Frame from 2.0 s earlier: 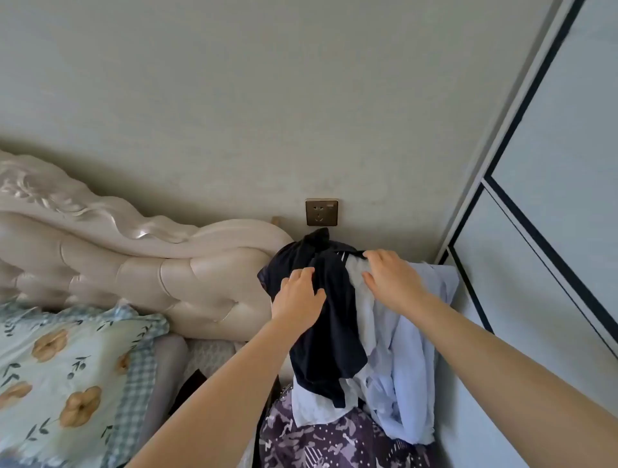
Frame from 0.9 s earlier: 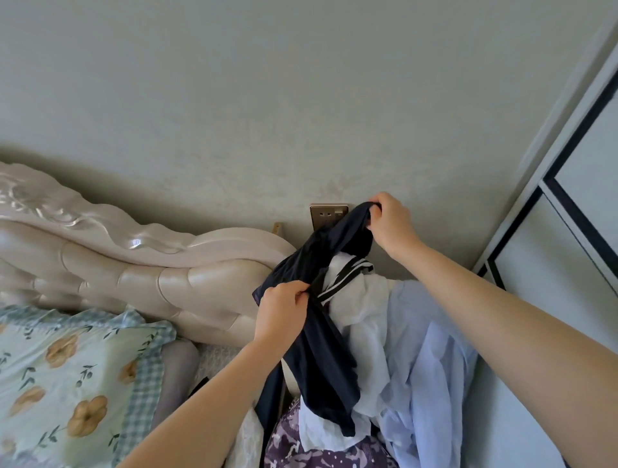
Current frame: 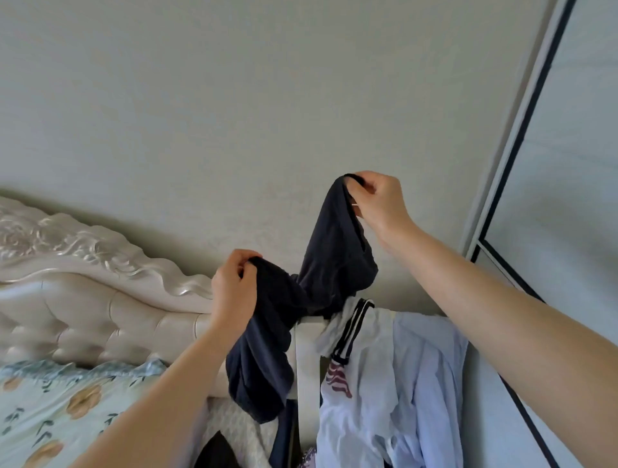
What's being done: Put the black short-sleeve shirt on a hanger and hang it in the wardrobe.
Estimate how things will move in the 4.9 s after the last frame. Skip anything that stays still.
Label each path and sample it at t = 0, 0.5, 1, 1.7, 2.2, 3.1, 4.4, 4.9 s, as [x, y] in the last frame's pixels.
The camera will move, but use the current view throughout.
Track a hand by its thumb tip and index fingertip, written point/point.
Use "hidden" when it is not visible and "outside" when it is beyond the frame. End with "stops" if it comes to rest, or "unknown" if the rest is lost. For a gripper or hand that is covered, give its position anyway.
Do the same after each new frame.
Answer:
black short-sleeve shirt: [295, 294] outside hidden hidden hidden hidden hidden hidden
left hand: [245, 267]/[262, 257] [258, 315]/[275, 302] outside unknown
right hand: [346, 181]/[337, 185] [341, 217]/[319, 229] unknown

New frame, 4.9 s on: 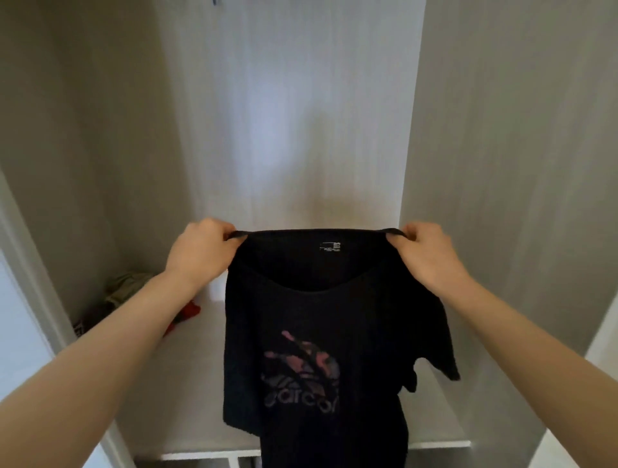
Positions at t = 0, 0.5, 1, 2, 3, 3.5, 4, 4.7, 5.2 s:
black short-sleeve shirt: [328, 347] [336, 289] [320, 235] [294, 148] [286, 151] [289, 216] [275, 280] [252, 302] [264, 262]
pink wire hanger: hidden outside outside outside outside [423, 64] [337, 127] [281, 175] [283, 174]
left hand: [241, 233]/[234, 252] [262, 209]/[267, 212] [265, 108]/[267, 116] [291, 38]/[290, 45] [294, 42]/[286, 61] [282, 97]/[276, 108] [256, 167]/[247, 174] [232, 184]/[222, 196] [268, 127]/[276, 145]
right hand: [389, 231]/[396, 249] [401, 198]/[400, 200] [388, 175]/[388, 175] outside outside [417, 101]/[407, 103] [385, 141]/[378, 153] [340, 179]/[335, 193] [335, 194]/[335, 216]

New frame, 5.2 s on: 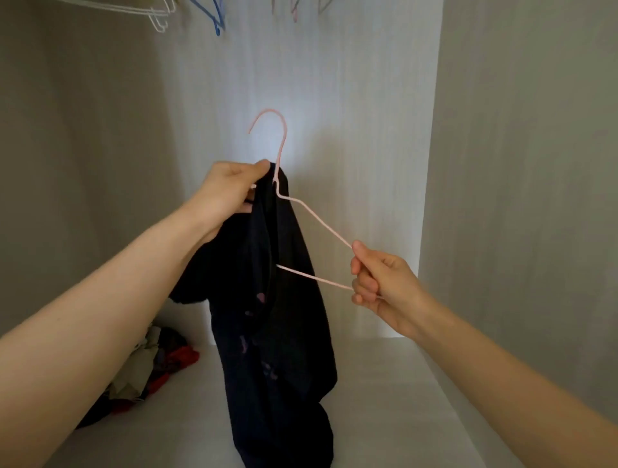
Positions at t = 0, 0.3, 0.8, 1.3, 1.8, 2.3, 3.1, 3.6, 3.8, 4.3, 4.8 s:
black short-sleeve shirt: [266, 328] [270, 313] [279, 320] [289, 318] [293, 309] [324, 301] [349, 244] [354, 218] [355, 219] [380, 216] [383, 205]
pink wire hanger: [285, 236] [303, 222] [296, 203] [321, 196] [280, 196] [307, 184] [367, 120] [354, 85] [375, 88] [399, 81] [389, 92]
left hand: [269, 164]/[279, 184] [297, 169]/[275, 181] [290, 161]/[267, 185] [311, 161]/[287, 186] [263, 154]/[246, 177] [303, 144]/[300, 161] [293, 114]/[294, 134] [261, 84]/[274, 79] [281, 84]/[294, 77] [276, 94]/[290, 94] [292, 99]/[297, 105]
right hand: [353, 242]/[354, 270] [378, 230]/[376, 256] [386, 248]/[376, 228] [316, 268]/[321, 235] [382, 268]/[388, 270] [404, 180]/[397, 194] [450, 95]/[461, 112] [471, 101]/[469, 101] [480, 98]/[472, 106] [501, 85]/[497, 76] [502, 97]/[487, 125]

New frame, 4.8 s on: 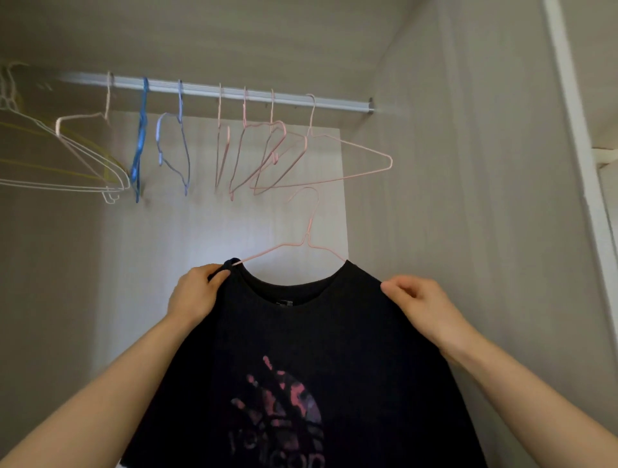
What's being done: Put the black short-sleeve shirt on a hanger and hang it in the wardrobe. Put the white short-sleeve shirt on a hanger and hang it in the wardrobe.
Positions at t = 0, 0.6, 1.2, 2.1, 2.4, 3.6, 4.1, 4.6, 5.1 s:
black short-sleeve shirt: [304, 376] [397, 342] [414, 299] [372, 247] [369, 266] [426, 328] hidden hidden hidden
pink wire hanger: [304, 270] [379, 250] [395, 204] [358, 142] [357, 159] hidden hidden hidden hidden
left hand: [225, 268]/[230, 271] [354, 226]/[362, 213] [362, 209]/[347, 167] [384, 241]/[370, 210] [366, 242]/[367, 239] outside unknown
right hand: [382, 284]/[377, 303] [442, 245]/[428, 260] [438, 193]/[426, 205] [388, 135]/[385, 142] [383, 152]/[380, 161] outside unknown

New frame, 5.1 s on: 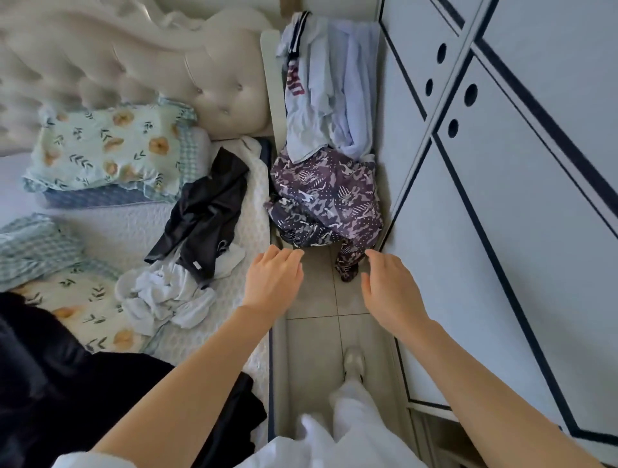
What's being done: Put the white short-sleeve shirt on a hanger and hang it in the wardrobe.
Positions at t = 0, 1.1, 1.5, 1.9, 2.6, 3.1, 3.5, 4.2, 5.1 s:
left hand: [294, 269]/[296, 260] [274, 73]/[274, 71] [283, 52]/[282, 52] [294, 41]/[291, 37] [288, 35]/[290, 34] [292, 48]/[289, 38] [298, 30]/[289, 33] [291, 39]/[292, 43] outside
right hand: [366, 275]/[370, 253] [325, 60]/[329, 56] [320, 30]/[324, 27] [319, 19]/[322, 18] [307, 11]/[309, 18] [307, 25]/[305, 30] [306, 46]/[303, 41] [309, 26]/[309, 25] outside

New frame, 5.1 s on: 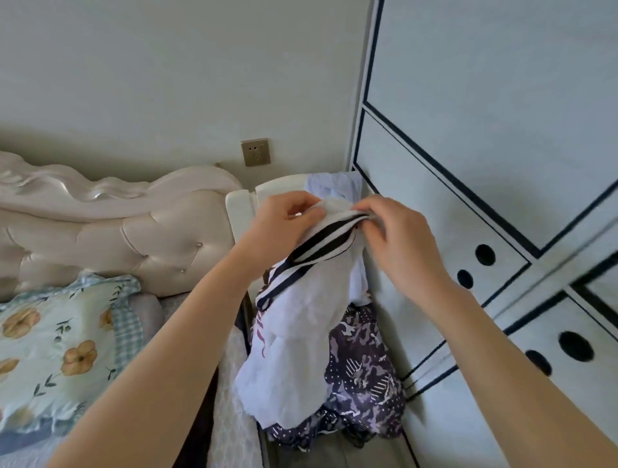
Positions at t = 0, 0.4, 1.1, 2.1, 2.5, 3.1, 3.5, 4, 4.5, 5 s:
white short-sleeve shirt with black stripes: [301, 314] [407, 356] [464, 386] outside outside hidden hidden hidden hidden hidden
left hand: [324, 208]/[330, 215] [398, 306]/[416, 306] [411, 332]/[404, 345] outside unknown
right hand: [365, 218]/[353, 208] [464, 237]/[473, 249] outside outside unknown

